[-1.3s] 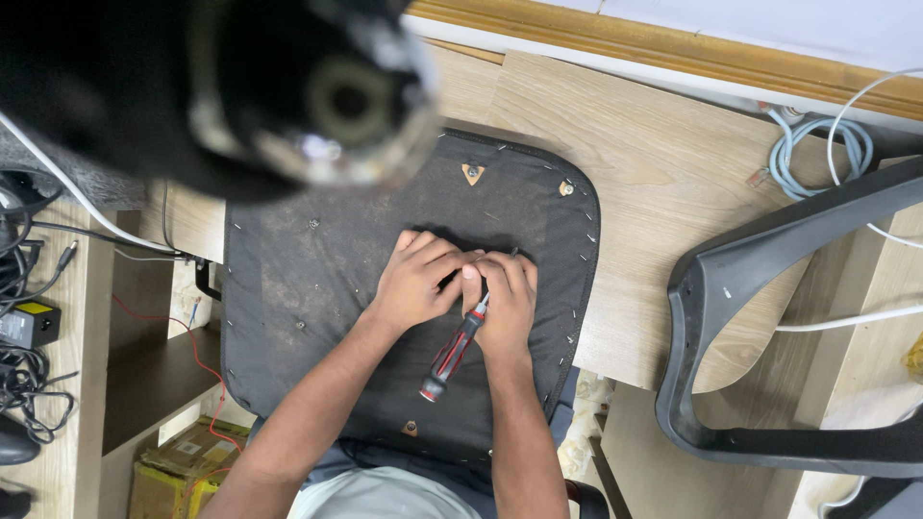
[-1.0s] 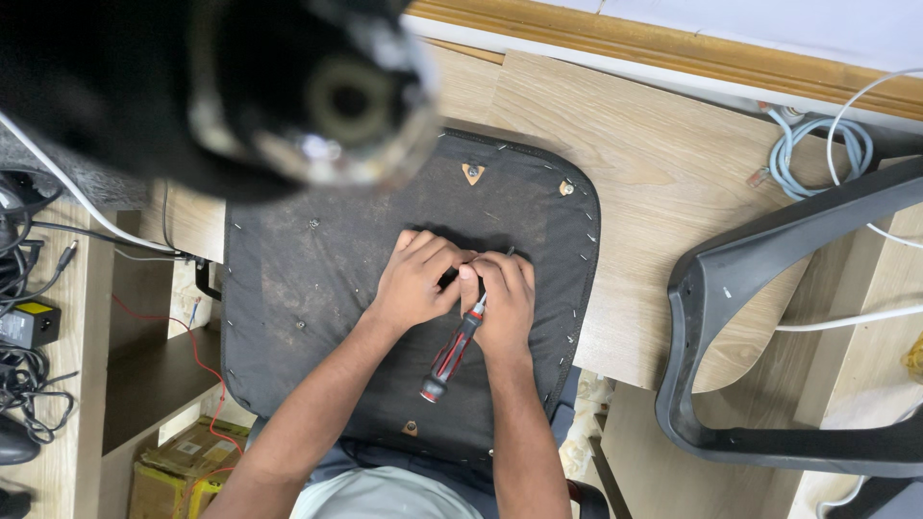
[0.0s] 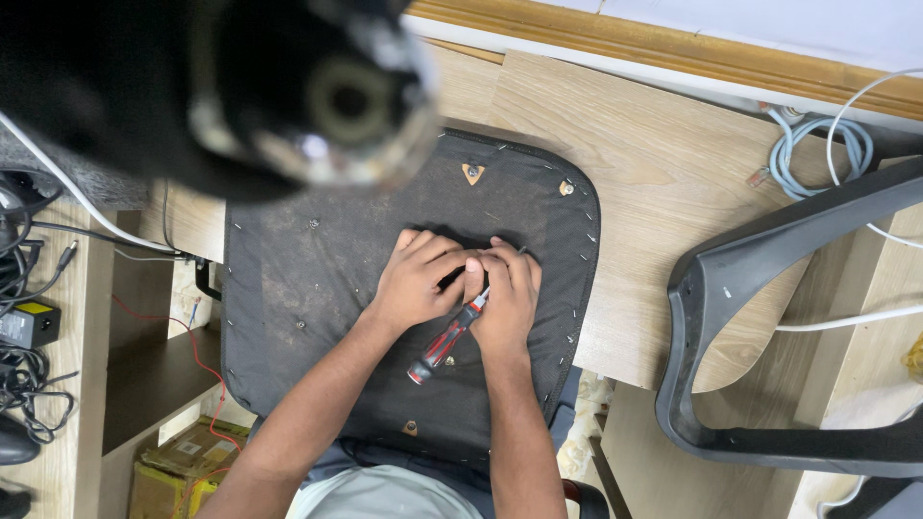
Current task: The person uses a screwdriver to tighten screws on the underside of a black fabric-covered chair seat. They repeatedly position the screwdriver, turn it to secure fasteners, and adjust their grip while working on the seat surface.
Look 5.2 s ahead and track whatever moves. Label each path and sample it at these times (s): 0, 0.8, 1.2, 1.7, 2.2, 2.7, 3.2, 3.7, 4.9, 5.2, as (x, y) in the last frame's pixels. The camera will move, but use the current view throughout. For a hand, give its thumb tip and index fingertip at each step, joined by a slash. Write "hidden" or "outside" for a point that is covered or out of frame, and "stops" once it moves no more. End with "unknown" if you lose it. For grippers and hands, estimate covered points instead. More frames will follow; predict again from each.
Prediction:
red and black screwdriver: (460, 321) (444, 305) (432, 301) stops
left hand: (470, 275)/(472, 260) (473, 290)/(475, 258) (473, 306)/(475, 252) (467, 283)/(469, 246) stops
right hand: (470, 261)/(480, 258) (485, 253)/(497, 245) (488, 258)/(493, 248) (465, 254)/(478, 248) (469, 264)/(481, 252) (463, 263)/(480, 252) (466, 265)/(479, 256) (469, 263)/(478, 252) (465, 270)/(479, 255) (471, 267)/(471, 257)

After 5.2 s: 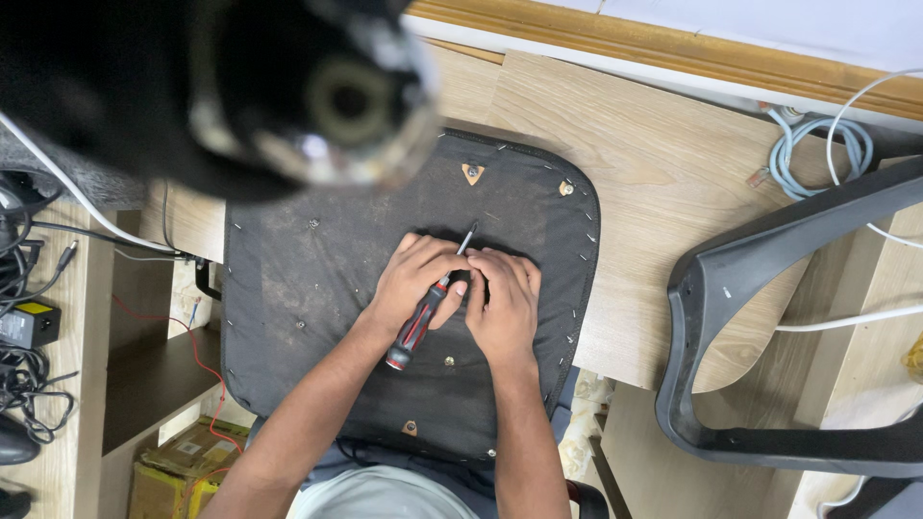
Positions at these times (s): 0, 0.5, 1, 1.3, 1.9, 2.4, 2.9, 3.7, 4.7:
red and black screwdriver: (433, 297) (416, 302) (393, 296) (396, 297) (380, 290) (428, 284) (535, 277) (492, 301) (483, 270)
left hand: (465, 285)/(468, 263) (456, 294)/(465, 275) (425, 287)/(443, 291) (429, 290)/(443, 290) (413, 278)/(431, 294) (477, 291)/(461, 275) (479, 278)/(480, 257) (474, 272)/(472, 256) (466, 276)/(460, 266)
right hand: (472, 268)/(472, 258) (467, 267)/(479, 254) (466, 266)/(475, 260) (466, 267)/(470, 258) (457, 272)/(460, 258) (468, 273)/(466, 254) (509, 260)/(507, 245) (470, 273)/(472, 255) (475, 261)/(472, 255)

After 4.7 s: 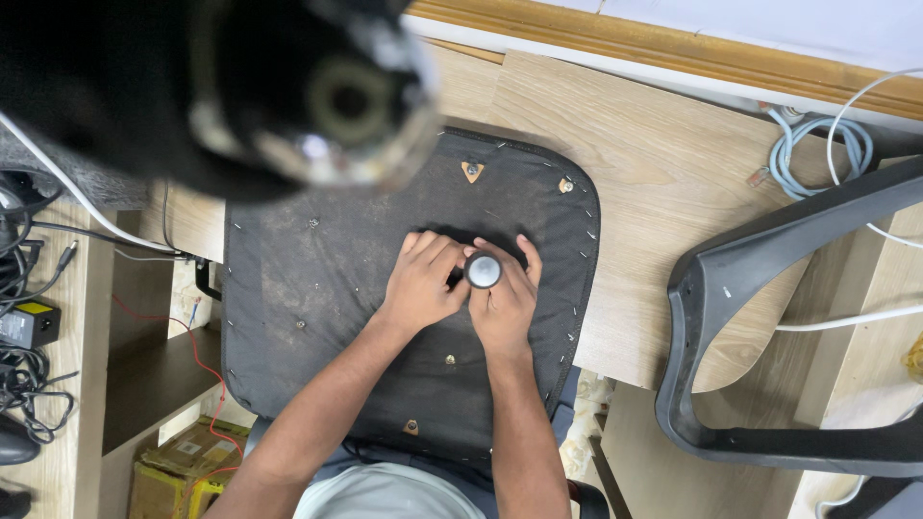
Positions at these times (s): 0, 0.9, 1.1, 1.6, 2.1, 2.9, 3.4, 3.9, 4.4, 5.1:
red and black screwdriver: (482, 270) (470, 254) (476, 245) (462, 250) (444, 249) (406, 229) (391, 251) (391, 251) (391, 251) (399, 232)
left hand: (465, 275)/(459, 265) (469, 271)/(462, 266) (470, 268)/(459, 268) (469, 266)/(462, 262) (469, 269)/(468, 262) (453, 269)/(452, 267) (463, 263)/(465, 252) (469, 263)/(472, 247) (472, 274)/(470, 264) (443, 280)/(439, 270)
right hand: (474, 260)/(471, 255) (466, 258)/(469, 251) (468, 258)/(471, 251) (463, 262)/(474, 255) (472, 256)/(472, 248) (460, 261)/(459, 253) (463, 259)/(466, 239) (478, 249)/(483, 235) (479, 250)/(491, 235) (439, 270)/(443, 262)

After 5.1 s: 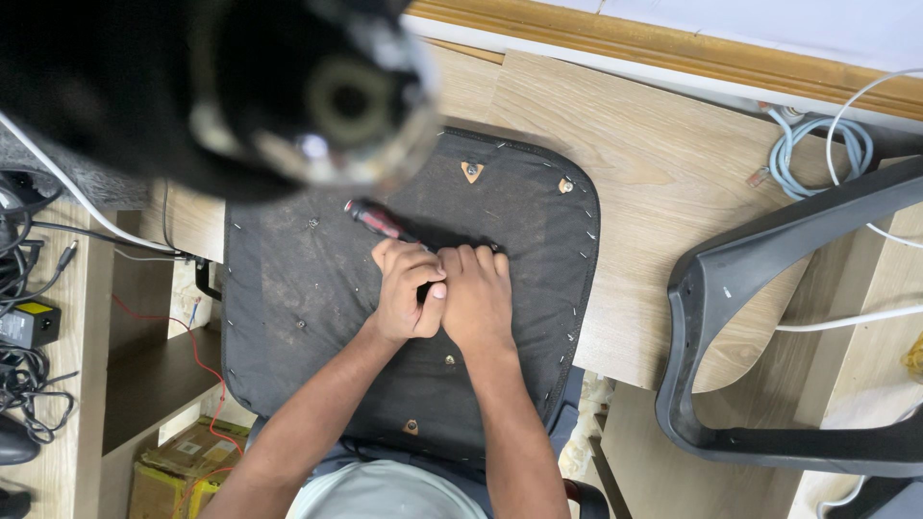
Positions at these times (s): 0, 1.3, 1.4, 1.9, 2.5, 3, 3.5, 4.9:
red and black screwdriver: (399, 234) (498, 167) (494, 173) (509, 182) (514, 184) (494, 126) (465, 135) (495, 158)
left hand: (443, 281)/(439, 271) (471, 181)/(469, 160) (471, 178)/(468, 161) (470, 175)/(467, 159) (473, 171)/(466, 167) (467, 171)/(467, 163) (468, 177)/(460, 164) (468, 176)/(471, 163)
right hand: (440, 271)/(444, 263) (481, 173)/(478, 161) (480, 175)/(479, 161) (483, 174)/(474, 164) (487, 172)/(480, 162) (469, 154)/(480, 143) (468, 158)/(471, 140) (474, 166)/(476, 146)

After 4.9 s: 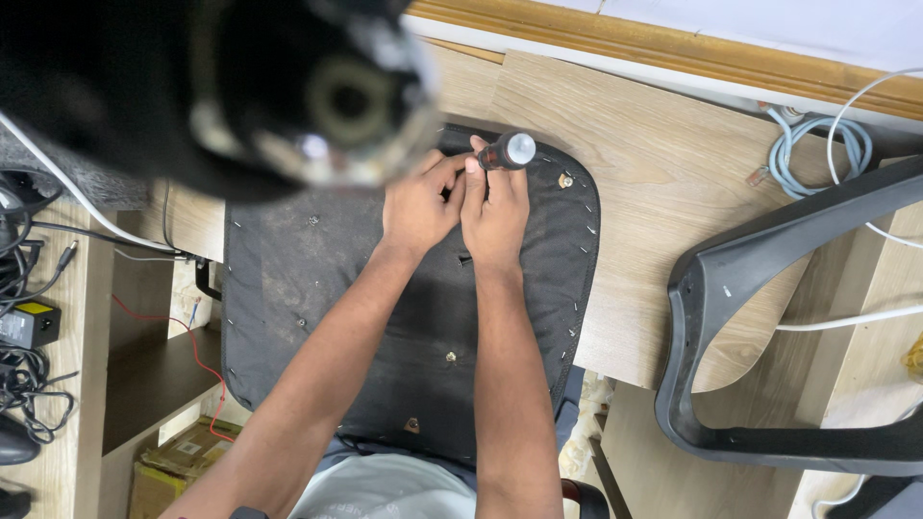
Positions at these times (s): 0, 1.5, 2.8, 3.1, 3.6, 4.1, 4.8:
red and black screwdriver: (495, 156) (468, 254) stops
right hand: (473, 164)/(475, 144) (455, 218)/(471, 209) stops

